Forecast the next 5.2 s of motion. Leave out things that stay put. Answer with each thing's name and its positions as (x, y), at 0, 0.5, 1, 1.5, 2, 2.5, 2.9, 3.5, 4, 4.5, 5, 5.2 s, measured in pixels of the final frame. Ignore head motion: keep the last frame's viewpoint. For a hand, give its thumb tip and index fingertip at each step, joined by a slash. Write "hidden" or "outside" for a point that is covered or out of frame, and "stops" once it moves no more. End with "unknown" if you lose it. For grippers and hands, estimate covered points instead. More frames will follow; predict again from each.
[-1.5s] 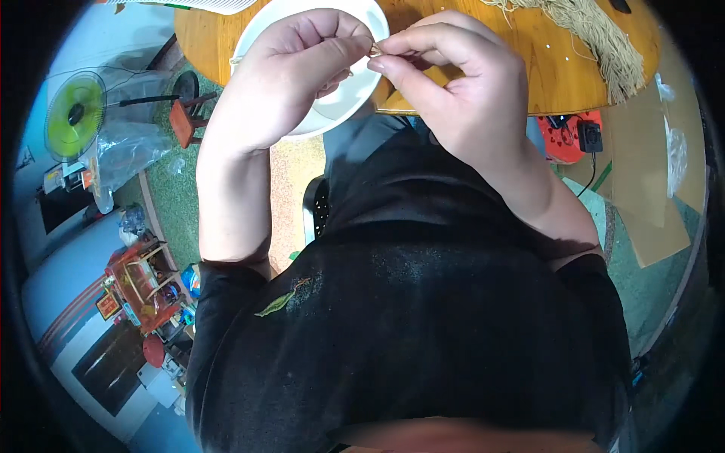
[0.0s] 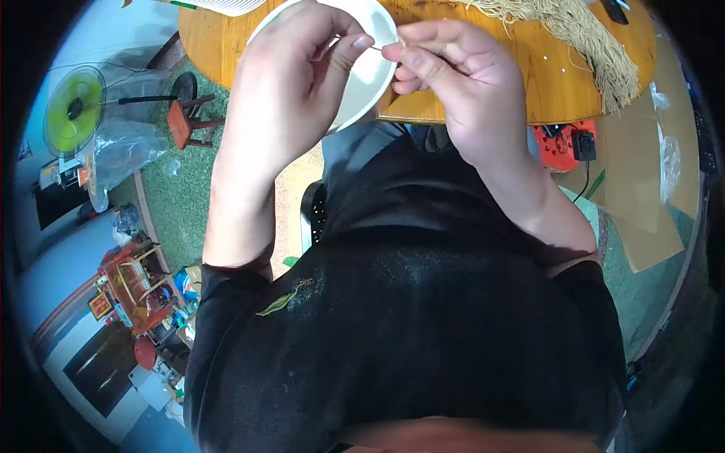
white plastic bowl: (319, 59) (322, 57) (317, 55) (330, 70) (322, 70) (324, 68) (320, 63) (312, 64) (315, 60) (313, 82) (320, 75) (320, 78)
piece of beige twine: (376, 48) (381, 55) (397, 55) (414, 59) (410, 53) (404, 47) (398, 37) (387, 29) (397, 40) (398, 36) (410, 36) (405, 38)
left hand: (363, 41)/(354, 37) (370, 29)/(378, 9) (398, 15)/(405, 2) (403, 62)/(409, 46) (419, 77)/(420, 60) (401, 63)/(398, 59) (388, 44)/(383, 51) (386, 31)/(386, 45) (404, 49)/(402, 40) (398, 47)/(388, 33) (402, 58)/(386, 49) (412, 62)/(395, 49)
right hand: (409, 52)/(396, 43) (398, 54)/(385, 47) (404, 72)/(397, 68) (422, 59)/(412, 51) (449, 73)/(449, 62) (414, 50)/(413, 39) (407, 53)/(405, 44) (402, 38)/(393, 29) (422, 30)/(411, 29) (412, 34)/(405, 30) (422, 31)/(411, 30) (423, 26)/(411, 25)

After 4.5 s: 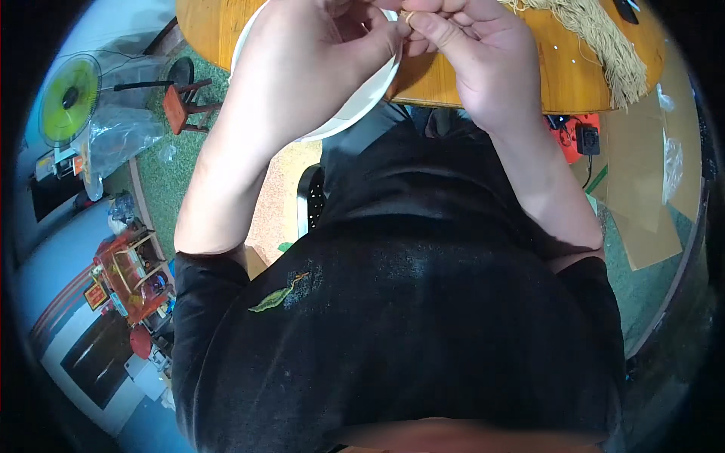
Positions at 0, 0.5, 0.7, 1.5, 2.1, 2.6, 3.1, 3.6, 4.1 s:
white plastic bowl: (317, 59) (325, 52) (325, 56) (320, 59) (322, 69) (316, 60) (316, 54) (320, 42) (332, 47)
piece of beige twine: (408, 17) (419, 18) (415, 19) (404, 31) (414, 17) (408, 23) (410, 26) (412, 29) (427, 33)
left hand: (408, 27)/(397, 13) (411, 38)/(395, 29) (421, 42)/(403, 29) (389, 11)/outside (404, 35)/(397, 32) (427, 34)/(411, 21) (397, 34)/(385, 31) (399, 34)/(384, 30) (421, 43)/(407, 32)
right hand: (421, 16)/(415, 11) (432, 13)/(420, 11) (432, 9)/(420, 8) (427, 21)/(410, 19) (426, 18)/(414, 13) (422, 9)/outside (437, 28)/(425, 15) (430, 30)/(436, 15) (429, 48)/(441, 48)

